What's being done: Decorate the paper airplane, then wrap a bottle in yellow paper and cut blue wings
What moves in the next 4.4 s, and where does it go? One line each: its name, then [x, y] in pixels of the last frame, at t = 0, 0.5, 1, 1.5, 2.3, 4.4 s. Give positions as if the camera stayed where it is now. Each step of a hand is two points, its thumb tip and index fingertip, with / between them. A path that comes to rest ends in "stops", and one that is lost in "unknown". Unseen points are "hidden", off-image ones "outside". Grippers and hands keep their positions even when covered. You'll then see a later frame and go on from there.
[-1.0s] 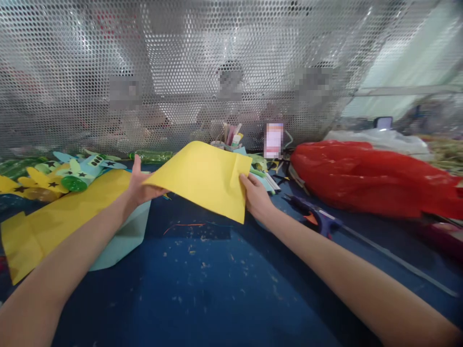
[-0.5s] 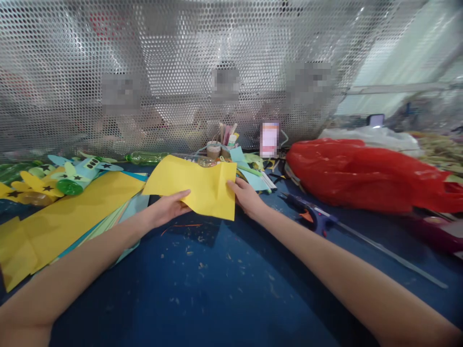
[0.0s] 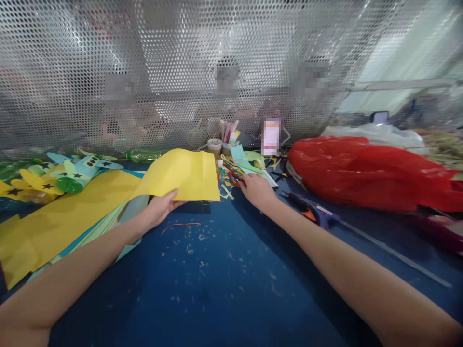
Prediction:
red and yellow scissors: [234, 175] [234, 177] [236, 173] [242, 169] [237, 171] [271, 167]
right hand: [241, 181]/[239, 182] [235, 186]/[245, 184] [236, 177]/[244, 176] [249, 160]/[248, 173] [252, 158]/[239, 170] [257, 154]/[263, 171]

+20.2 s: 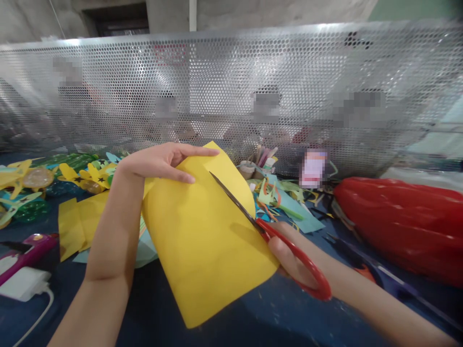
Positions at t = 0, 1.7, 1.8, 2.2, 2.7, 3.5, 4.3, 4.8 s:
yellow paper sheet: [204, 236] [205, 248] [205, 248] [204, 250] [203, 252] [205, 256] [206, 259] [186, 214]
red and yellow scissors: [266, 231] [261, 231] [261, 231] [260, 229] [259, 230] [257, 231] [255, 228] [284, 212]
left hand: [195, 181]/[218, 149] [204, 195]/[231, 160] [204, 195]/[230, 161] [201, 188]/[226, 160] [210, 196]/[236, 167] [211, 182]/[230, 156] [209, 195]/[232, 170] [175, 172]/[185, 158]

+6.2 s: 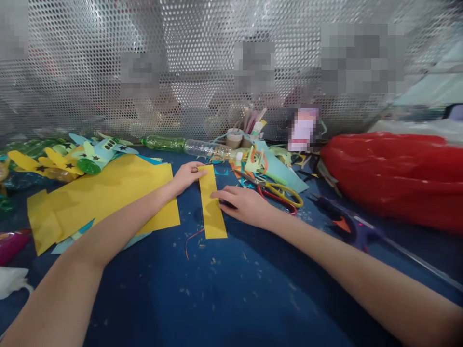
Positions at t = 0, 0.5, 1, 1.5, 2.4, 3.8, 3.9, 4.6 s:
yellow paper sheet: [141, 193] [141, 193] [141, 193] [144, 202] [146, 194] [197, 185] stops
yellow paper strip: [212, 201] [213, 205] [213, 203] [217, 201] [272, 156] [278, 162] stops
left hand: [209, 173]/[206, 168] [207, 172]/[210, 172] [203, 168]/[206, 166] [158, 173]/[161, 161] [160, 160]/[159, 157] [187, 209]/[186, 207] [186, 205]/[186, 204] [175, 193]/[178, 187]
right hand: [222, 204]/[213, 199] [217, 213]/[213, 206] [216, 211]/[212, 206] [218, 205]/[215, 196] [284, 164]/[268, 154] [219, 203]/[223, 203] [221, 202]/[225, 199] [233, 193]/[232, 184]

